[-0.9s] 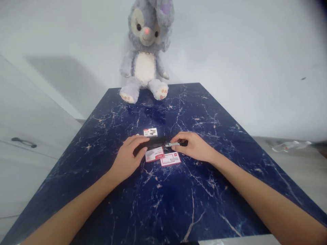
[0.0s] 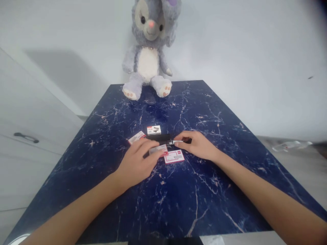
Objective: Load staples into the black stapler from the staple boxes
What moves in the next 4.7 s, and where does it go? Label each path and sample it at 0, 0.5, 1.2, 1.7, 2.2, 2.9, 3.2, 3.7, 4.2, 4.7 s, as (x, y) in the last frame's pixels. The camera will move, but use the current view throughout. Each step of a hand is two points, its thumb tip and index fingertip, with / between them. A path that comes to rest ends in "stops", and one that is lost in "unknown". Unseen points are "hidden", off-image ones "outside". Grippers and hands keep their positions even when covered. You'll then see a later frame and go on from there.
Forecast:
black stapler: (159, 139) (159, 139) (158, 140) (159, 140) (161, 140) (162, 142) stops
red and white staple box: (159, 150) (159, 151) (153, 166) stops
silver strip of staples: (178, 142) (181, 136) (174, 141) (176, 139) (175, 143) hidden hidden hidden hidden hidden
left hand: (154, 157)/(165, 150) (157, 162)/(166, 157) (145, 146)/(146, 130) (146, 144)/(149, 133) (148, 146)/(152, 135) (149, 154)/(151, 140) (149, 154)/(150, 141) (153, 155)/(144, 152) (154, 156)/(145, 154) (156, 161)/(147, 162)
right hand: (177, 143)/(175, 144) (180, 137)/(177, 138) (177, 140)/(174, 141) (179, 138)/(176, 140) (176, 145)/(172, 142) (174, 144)/(182, 124) (175, 145)/(183, 122) (172, 152)/(172, 125) (170, 161)/(171, 129) (172, 163)/(169, 131)

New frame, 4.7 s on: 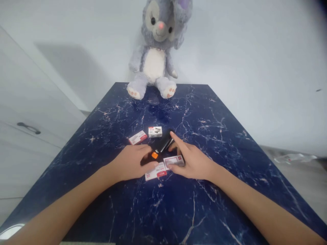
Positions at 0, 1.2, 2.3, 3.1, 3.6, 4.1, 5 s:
black stapler: (163, 145) (171, 149) stops
red and white staple box: (156, 172) (161, 151) (163, 167) stops
red and white staple box: (138, 137) (138, 137) (147, 153) (161, 155) (163, 156) (163, 166) (163, 166)
staple box with red border: (174, 161) (185, 171) (185, 171) (186, 176) (190, 179) (195, 201) (162, 152)
left hand: (155, 163)/(146, 162) (155, 161)/(160, 147) (144, 163)/(156, 147) (161, 168)/(164, 137) (165, 173)/(165, 139) (159, 171)/(161, 146) (159, 159)/(157, 141)
right hand: (171, 165)/(171, 133) (180, 154)/(185, 160) (177, 148)/(186, 158) (185, 181)/(182, 171) (205, 195)/(190, 174) (203, 211)/(186, 179) (186, 144)/(186, 127)

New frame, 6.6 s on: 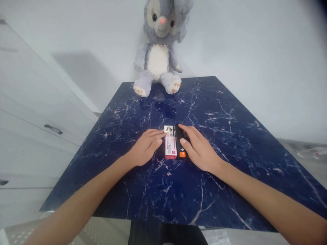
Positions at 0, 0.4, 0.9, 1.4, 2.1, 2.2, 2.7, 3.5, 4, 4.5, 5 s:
black stapler: (180, 141) (181, 140) (181, 139) (214, 112) (236, 107) (238, 103) (238, 106) (238, 106) (238, 106) (238, 106) (233, 106)
red and white staple box: (171, 157) (171, 157) (170, 156) (205, 124) (223, 117) stops
red and white staple box: (171, 156) (171, 155) (170, 154) (205, 122) (224, 115) stops
staple box with red border: (171, 146) (171, 145) (170, 145) (205, 116) (225, 109) stops
small white box with black picture: (169, 130) (170, 129) (168, 130) (199, 109) (217, 103) stops
left hand: (161, 140)/(169, 133) (168, 161)/(166, 131) (168, 157)/(168, 132) (208, 128)/(203, 114) (207, 126)/(210, 116) (198, 131)/(202, 121) (140, 126)/(141, 122) (165, 155)/(171, 134) (159, 149)/(166, 133) (160, 149)/(166, 135) (158, 144)/(164, 133)
right hand: (183, 140)/(179, 126) (183, 140)/(179, 125) (180, 148)/(179, 123) (215, 115)/(215, 103) (249, 106)/(253, 100) (254, 110)/(258, 99) (201, 127)/(190, 127) (183, 143)/(175, 133) (182, 144)/(174, 134) (182, 146)/(173, 135) (229, 109)/(240, 103)

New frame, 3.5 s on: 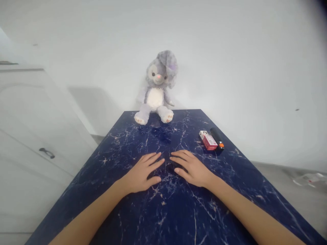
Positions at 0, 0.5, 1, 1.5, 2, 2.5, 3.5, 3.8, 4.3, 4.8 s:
black stapler: (217, 139) (217, 139) (217, 139) (216, 136) (216, 135) (202, 136) (129, 139) (131, 142) stops
red and white staple box: (210, 146) (210, 146) (210, 146) (210, 146) (210, 146) (210, 146) (123, 144) stops
red and white staple box: (210, 144) (210, 144) (210, 144) (210, 144) (210, 144) (210, 144) (123, 142) stops
staple box with red border: (210, 140) (210, 140) (210, 140) (210, 140) (210, 140) (210, 140) (120, 140) (120, 138) (102, 147) (102, 147)
small white box with black picture: (204, 134) (204, 134) (204, 134) (204, 134) (204, 134) (204, 134) (129, 134) stops
left hand: (161, 181)/(166, 161) (155, 175)/(162, 160) (157, 175)/(162, 161) (155, 170)/(160, 159) (154, 170)/(158, 156) (156, 171)/(159, 158) (119, 144)/(122, 143) (118, 144)/(120, 140) (118, 143)/(122, 139) (118, 143)/(118, 140)
right hand: (176, 170)/(169, 160) (175, 170)/(169, 161) (175, 172)/(168, 162) (213, 139)/(221, 133) (220, 138)/(219, 137) (204, 139)/(202, 136) (133, 140)/(136, 133) (143, 143)/(138, 138) (146, 143)/(142, 142) (149, 144)/(143, 142)

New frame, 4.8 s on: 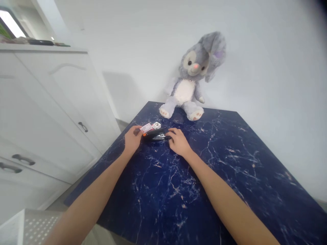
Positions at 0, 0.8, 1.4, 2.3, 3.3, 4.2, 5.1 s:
black stapler: (154, 135) (159, 139) (163, 144) stops
red and white staple box: (147, 129) (147, 129) (149, 126) (163, 137) (162, 136) stops
right hand: (173, 139)/(166, 135) (176, 130)/(176, 127) (173, 133)/(170, 132) (169, 134)/(168, 134) (174, 130)/(172, 137) (171, 131)/(170, 130) (168, 134)/(165, 132)

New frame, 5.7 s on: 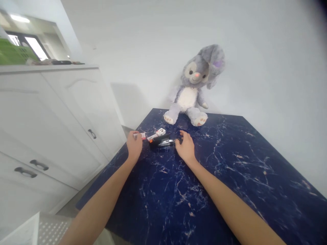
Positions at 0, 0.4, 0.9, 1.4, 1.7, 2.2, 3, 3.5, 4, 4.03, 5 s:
red and white staple box: (152, 137) (152, 137) (152, 137) (152, 137) (152, 137) (152, 137) (152, 137) (156, 140) (143, 137) (143, 138) (154, 144)
red and white staple box: (140, 136) (139, 141) (137, 147) (137, 147) (144, 143) (155, 137) (156, 138) (155, 138) (141, 134) (141, 135) (150, 142)
staple box with red border: (138, 138) (138, 138) (138, 138) (138, 138) (138, 138) (138, 138) (138, 138) (138, 138) (142, 139) (142, 140) (152, 146)
left hand: (140, 135)/(141, 134) (151, 142)/(152, 137) (158, 146)/(157, 137) (163, 146)/(162, 138) (145, 148)/(147, 142) (157, 139)/(157, 131) (155, 139)/(156, 139) (155, 141)/(154, 138) (143, 140)/(141, 134) (143, 140)/(142, 134) (159, 136)/(161, 132)
right hand: (178, 140)/(179, 132) (178, 144)/(181, 134) (176, 147)/(174, 131) (175, 147)/(176, 131) (176, 145)/(176, 132) (175, 144)/(177, 132) (174, 145)/(172, 135) (173, 145)/(172, 134) (173, 145)/(172, 134) (173, 145)/(172, 134) (172, 146)/(178, 129)

